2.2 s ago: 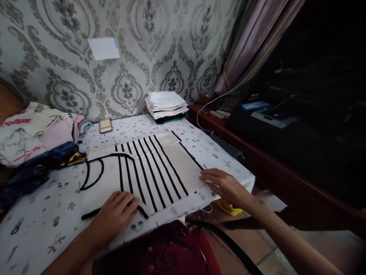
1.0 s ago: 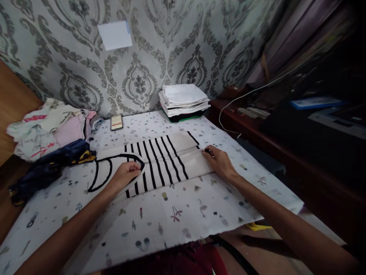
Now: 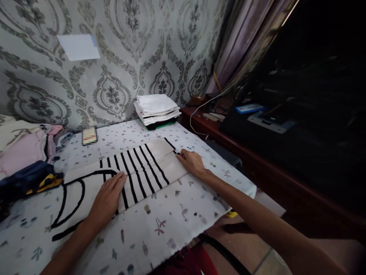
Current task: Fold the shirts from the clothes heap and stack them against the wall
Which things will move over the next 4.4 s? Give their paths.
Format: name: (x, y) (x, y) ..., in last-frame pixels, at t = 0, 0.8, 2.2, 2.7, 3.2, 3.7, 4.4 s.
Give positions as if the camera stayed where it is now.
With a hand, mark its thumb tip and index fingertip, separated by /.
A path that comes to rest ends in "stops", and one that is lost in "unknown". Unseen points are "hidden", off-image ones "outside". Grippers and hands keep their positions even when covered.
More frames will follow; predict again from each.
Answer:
left hand: (114, 190)/(127, 176) (117, 189)/(127, 176) (59, 227)/(54, 226) (62, 226)/(58, 224) (86, 217)/(93, 203) (136, 197)/(140, 183) (144, 171)/(151, 171)
right hand: (178, 155)/(181, 158) (177, 157)/(181, 157) (178, 159)/(180, 157) (180, 156)/(181, 154) (174, 158)/(171, 157) (164, 178)/(157, 170) (164, 191)/(158, 189)

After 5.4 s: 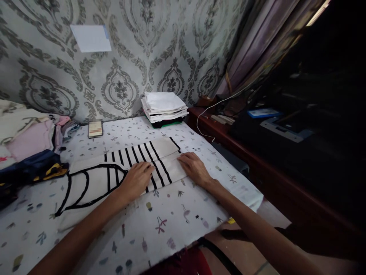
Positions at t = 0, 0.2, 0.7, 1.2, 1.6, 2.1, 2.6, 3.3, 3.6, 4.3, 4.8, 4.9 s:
white top with black stripes: (129, 170) (132, 171) (132, 171) (132, 171) (132, 171) (132, 171) (132, 172) (135, 166) (151, 164) (154, 165) stops
left hand: (150, 173)/(155, 170) (142, 173)/(145, 168) (121, 171)/(122, 164) (76, 178)/(83, 168) (86, 187)/(94, 175) (115, 146)/(119, 144) (77, 164)/(82, 159) (88, 138)/(88, 140) (134, 131)/(133, 133) (151, 140)/(146, 143) (137, 145)/(137, 140) (132, 145)/(133, 140)
right hand: (181, 161)/(176, 160) (182, 161)/(178, 160) (167, 158)/(165, 155) (153, 163)/(151, 156) (169, 156)/(166, 150) (167, 180)/(165, 175) (51, 235)/(51, 230) (96, 189)/(79, 190) (153, 177)/(144, 176) (165, 180)/(158, 179) stops

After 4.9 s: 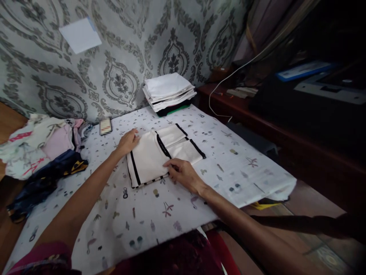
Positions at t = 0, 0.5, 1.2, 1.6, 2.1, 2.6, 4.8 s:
white top with black stripes: (162, 154) (162, 154) (162, 153) (162, 153) (162, 153) (163, 154) (176, 144)
left hand: (138, 138)/(138, 134) (131, 140)/(133, 140) (122, 167)/(128, 168) (127, 205)/(138, 191) (116, 172)/(121, 170) (125, 142)/(123, 144) (183, 146)/(177, 137)
right hand: (169, 168)/(162, 167) (141, 181)/(137, 180) (136, 165)/(133, 162) (130, 153)/(130, 144) (130, 154)/(131, 145) (132, 153)/(134, 143) unknown

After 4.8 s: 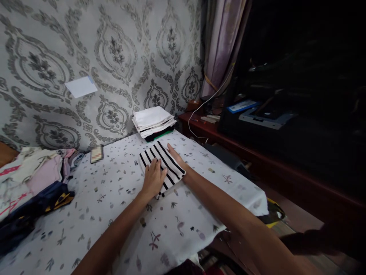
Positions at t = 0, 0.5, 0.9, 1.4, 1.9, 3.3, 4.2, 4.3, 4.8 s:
left hand: (166, 168)/(161, 160) (150, 157)/(152, 153) (145, 150)/(147, 152) (150, 145)/(150, 148) (162, 144)/(161, 147) (171, 163)/(172, 160) (172, 164)/(172, 161) (173, 165)/(173, 161) (191, 202)/(187, 177)

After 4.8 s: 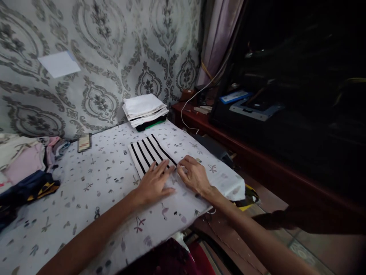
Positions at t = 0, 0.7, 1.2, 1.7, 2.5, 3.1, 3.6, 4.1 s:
white top with black stripes: (152, 158) (154, 158) (154, 159) (148, 162) (144, 104) stops
left hand: (176, 189)/(175, 165) (154, 178)/(152, 163) (141, 170)/(140, 167) (138, 170)/(132, 170) (131, 106)/(127, 104) (129, 106)/(130, 100) (142, 105)/(138, 103) (120, 137)/(120, 131)
right hand: (177, 165)/(176, 168) (134, 144)/(134, 143) (148, 143)/(150, 140) (154, 142)/(156, 142) (157, 98)/(157, 95) (158, 96)/(154, 92) (142, 105)/(144, 100) (143, 103)/(144, 101)

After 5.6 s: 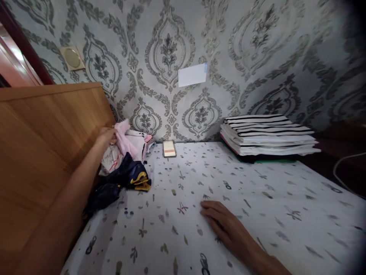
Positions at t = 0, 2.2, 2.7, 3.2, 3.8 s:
pale pink shirt: (129, 141) hidden (213, 238) (213, 247) (222, 230)
navy and yellow garment: (117, 182) (130, 133) (133, 139) stops
white shirt with red print: (110, 157) (120, 165) stops
left hand: (114, 128)/(114, 128) (118, 142)/(118, 137) outside/(216, 256) (207, 263)/(200, 257) outside/(222, 246)

